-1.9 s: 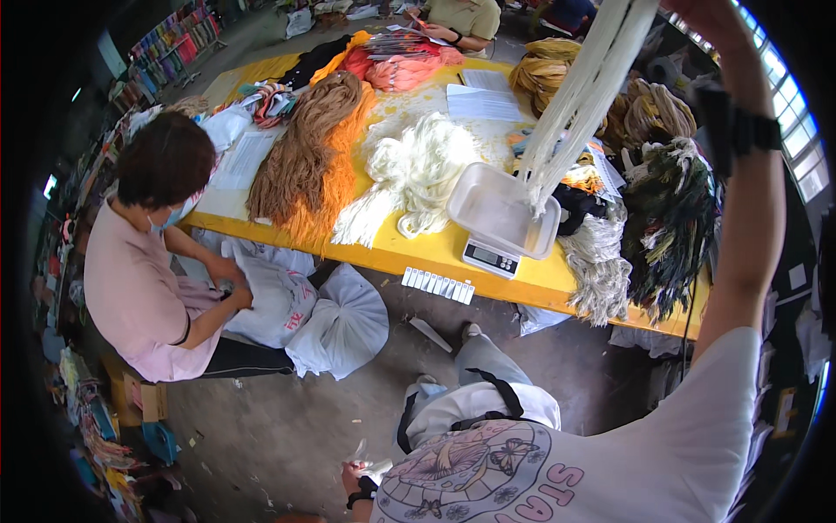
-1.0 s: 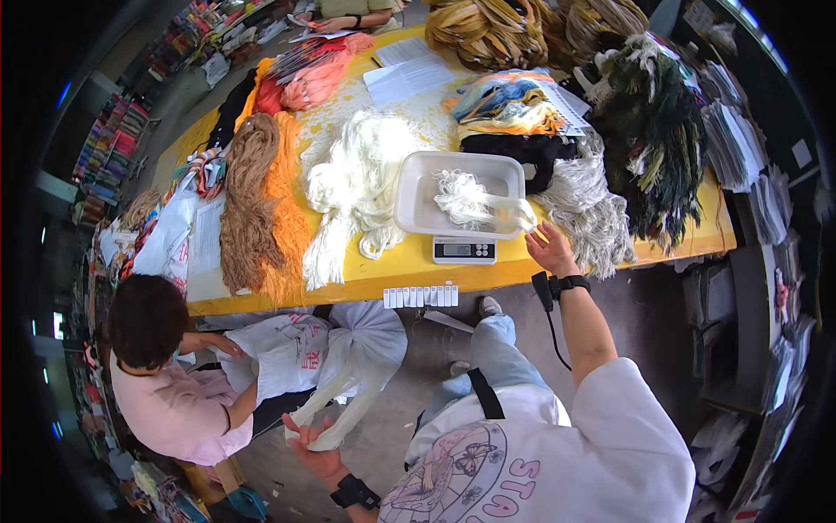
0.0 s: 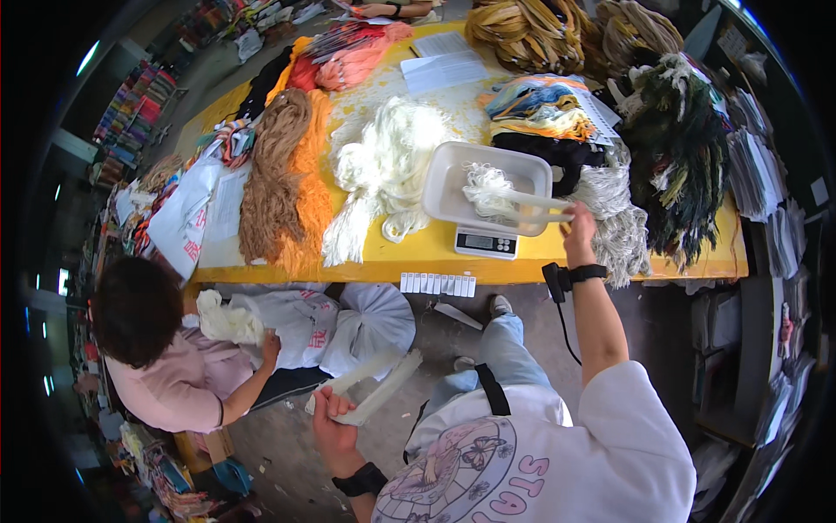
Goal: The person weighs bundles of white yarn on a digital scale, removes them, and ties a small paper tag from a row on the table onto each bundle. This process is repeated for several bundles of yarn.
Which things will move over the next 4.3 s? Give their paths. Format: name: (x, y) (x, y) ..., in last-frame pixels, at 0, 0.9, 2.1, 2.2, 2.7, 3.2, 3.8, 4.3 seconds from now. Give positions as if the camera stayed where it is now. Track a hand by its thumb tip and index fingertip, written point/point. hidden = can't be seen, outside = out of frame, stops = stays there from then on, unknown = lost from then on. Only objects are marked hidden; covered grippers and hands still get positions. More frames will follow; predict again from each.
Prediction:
white yarn bundle: (503, 195) (375, 408) (380, 373) (374, 371) (437, 321) (513, 308) (534, 304) (492, 309)
white yarn skein: (366, 388) (330, 421) (339, 405) (336, 402) (384, 422) (379, 483) (346, 450) (346, 440)
left hand: (312, 391)/(328, 388) (346, 413)/(359, 393) (359, 391)/(361, 376) (352, 391)/(356, 376) (370, 466)/(375, 463) (341, 489)/(348, 492) (308, 509)/(303, 496) (299, 483)/(298, 469)
right hand: (577, 205)/(574, 204) (371, 412)/(367, 412) (384, 379)/(380, 382) (382, 370)/(378, 373) unknown

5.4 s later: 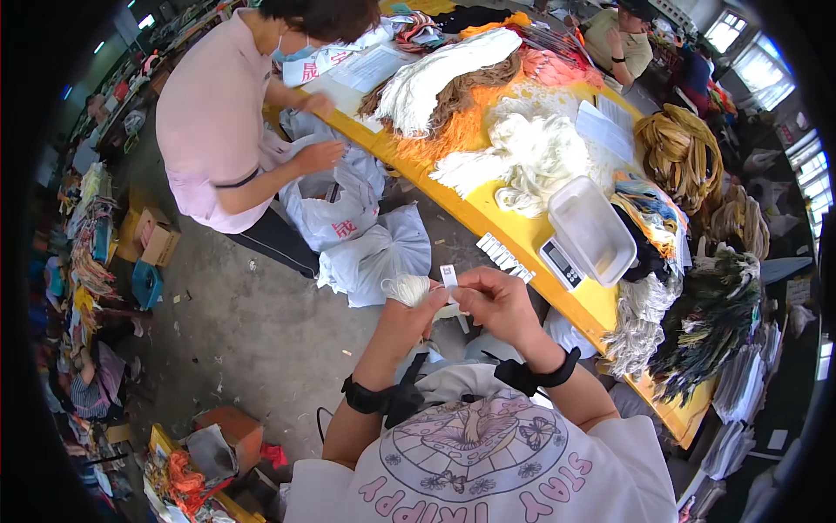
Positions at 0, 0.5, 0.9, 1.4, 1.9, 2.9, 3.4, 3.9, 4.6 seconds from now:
white yarn bundle: (451, 306) (460, 300) (451, 302) (469, 249) (557, 147) hidden hidden hidden hidden
white yarn skein: (408, 289) (410, 287) (410, 285) (381, 294) (391, 300) (393, 296) (365, 356) (305, 334) (358, 288)
white yarn bundle: hidden hidden hidden hidden hidden (453, 277) (498, 263) (638, 219) (418, 267)
small white paper tag: (449, 278) (459, 298) (449, 289) hidden hidden hidden hidden hidden hidden
left hand: (443, 294)/(442, 291) (452, 295)/(446, 291) (444, 294)/(444, 293) (405, 287)/(414, 284) (376, 278)/(413, 268) (371, 281)/(400, 284) (330, 354)/(335, 363) (353, 303)/(370, 317) (397, 279)/(406, 277)
right hand: (460, 294)/(460, 288) (468, 303)/(467, 292) (460, 299)/(459, 284) (522, 195)/(511, 194) (489, 230)/(489, 215) (470, 268)/(454, 277) unknown

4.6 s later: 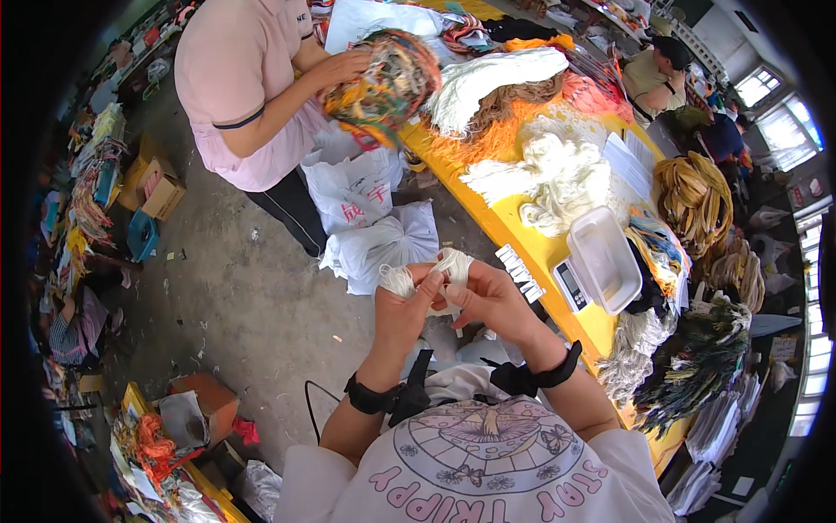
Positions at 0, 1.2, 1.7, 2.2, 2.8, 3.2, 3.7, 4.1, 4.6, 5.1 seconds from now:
white yarn skein: (397, 280) (326, 388) (341, 365) (426, 286) (462, 288) (472, 298) (505, 281) (529, 302) (503, 285) (500, 282)
white yarn bundle: (452, 268) hidden (681, 221) (598, 264) (596, 268) (598, 268) (679, 340) (541, 320) (521, 311) (520, 305)
left hand: (440, 277)/(447, 277) (276, 390)/(286, 389) (296, 357)/(307, 350) (343, 276)/(358, 256) (409, 243)/(428, 233) (418, 254)/(438, 252) (512, 290)/(519, 311) (549, 317)/(548, 321) (531, 302)/(531, 301) (521, 290)/(525, 291)

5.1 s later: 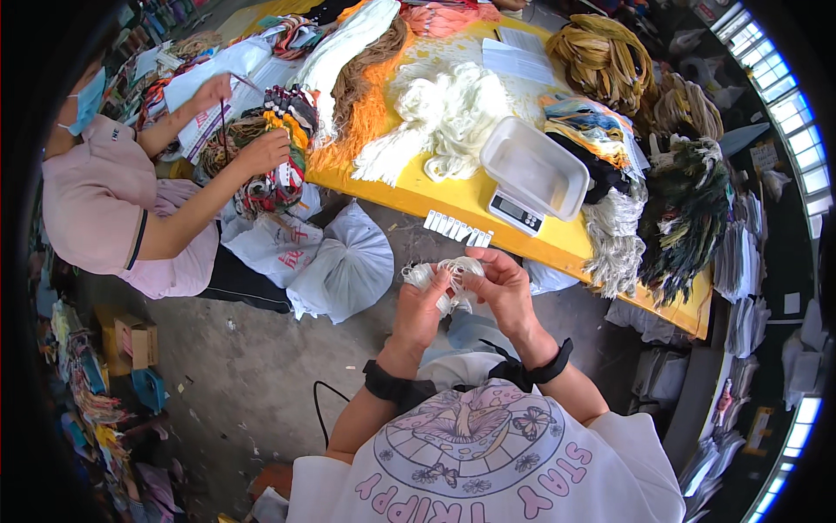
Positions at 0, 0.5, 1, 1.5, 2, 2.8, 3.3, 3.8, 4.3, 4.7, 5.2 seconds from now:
white yarn skein: (419, 276) (396, 278) (340, 372) (340, 399) (350, 290) (386, 275) (405, 271) (378, 280) (351, 284) (351, 286) (361, 275)
white yarn bundle: (458, 278) (478, 264) (511, 225) (530, 202) (541, 188) (538, 191) (538, 191) (621, 195) (388, 295) (400, 281) (413, 265)
left hand: (444, 272)/(450, 268) (369, 285)/(371, 302) (319, 398)/(323, 401) (303, 392)/(309, 384) (291, 322)/(302, 307) (310, 262)/(328, 250) (337, 265)/(359, 254) (335, 256)/(372, 247) (372, 278)/(390, 269) (380, 285)/(390, 276) (388, 274)/(398, 269)
right hand: (466, 276)/(469, 251) (525, 248)/(506, 228) unknown

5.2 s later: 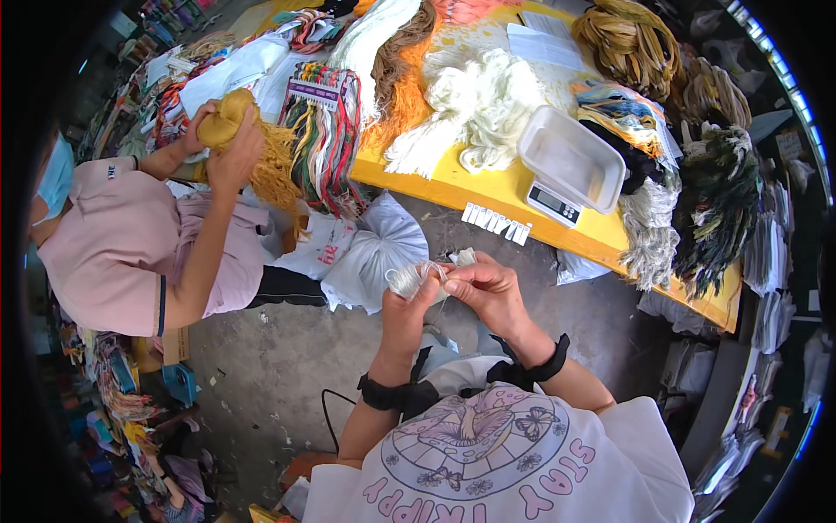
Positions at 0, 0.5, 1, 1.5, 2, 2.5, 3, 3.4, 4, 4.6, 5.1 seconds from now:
white yarn skein: (406, 278) (398, 281) (300, 391) (308, 406) (350, 332) (366, 314) (359, 313) (357, 315) (328, 330) (338, 301) (363, 302)
white yarn bundle: (458, 265) (463, 278) (575, 272) (498, 260) (402, 301) (409, 332) (406, 317) (404, 317) (486, 41) hidden hidden
small white paper tag: (522, 234) (522, 234) (522, 234) (527, 235) (390, 334) (373, 327) (381, 341) (368, 325) hidden hidden hidden
left hand: (434, 277)/(444, 270) (364, 279)/(381, 275) (268, 424)/(266, 425) (221, 424)/(228, 415) (361, 328)/(377, 314) (393, 322)/(400, 321) (389, 318)/(391, 317) (382, 317)/(387, 314) (313, 318)/(341, 316) (312, 301)/(348, 275) (330, 295)/(366, 279)
right hand: (448, 288)/(445, 281) (498, 266)/(489, 267) (589, 264)/(586, 268) (524, 246)/(525, 250) (416, 324)/(416, 325) (407, 320)/(407, 312) (407, 327)/(402, 317) (398, 311)/(398, 307) (524, 6)/(534, 6) (354, 322)/(352, 318) (366, 301)/(363, 298)

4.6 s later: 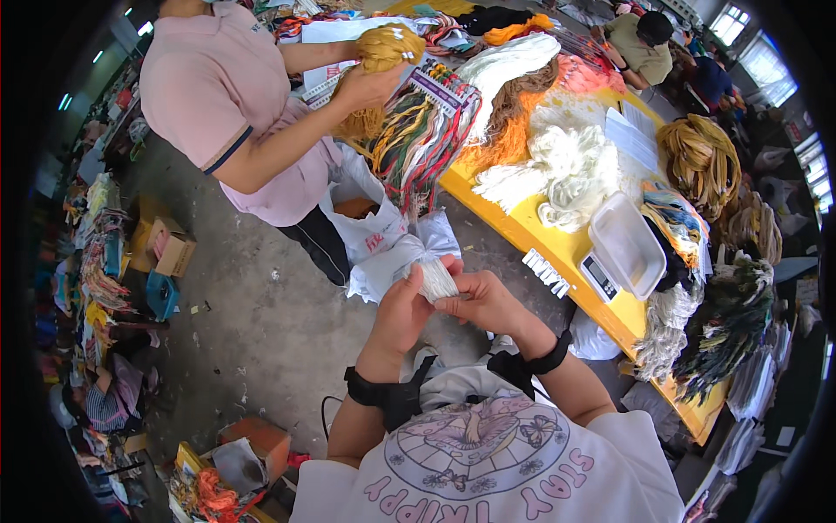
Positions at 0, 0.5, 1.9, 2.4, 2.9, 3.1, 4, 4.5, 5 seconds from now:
white yarn skein: (434, 278) (455, 289) (446, 305) (389, 366) (368, 340) (380, 336) (437, 338) (330, 338) (390, 347)
white yarn bundle: hidden hidden (502, 287) (610, 289) (689, 290) (664, 358) (654, 400) (759, 360) (758, 277)
left hand: (417, 266)/(451, 259) (431, 269)/(463, 270) (405, 285)/(425, 301) (347, 362)/(351, 376) (312, 354)/(318, 363) (345, 348)/(349, 357) (413, 329)/(406, 335) (287, 339)/(290, 344) (363, 329)/(364, 337)
right hand: (440, 303)/(435, 300) (461, 289)/(455, 285) (528, 285)/(517, 287) unknown

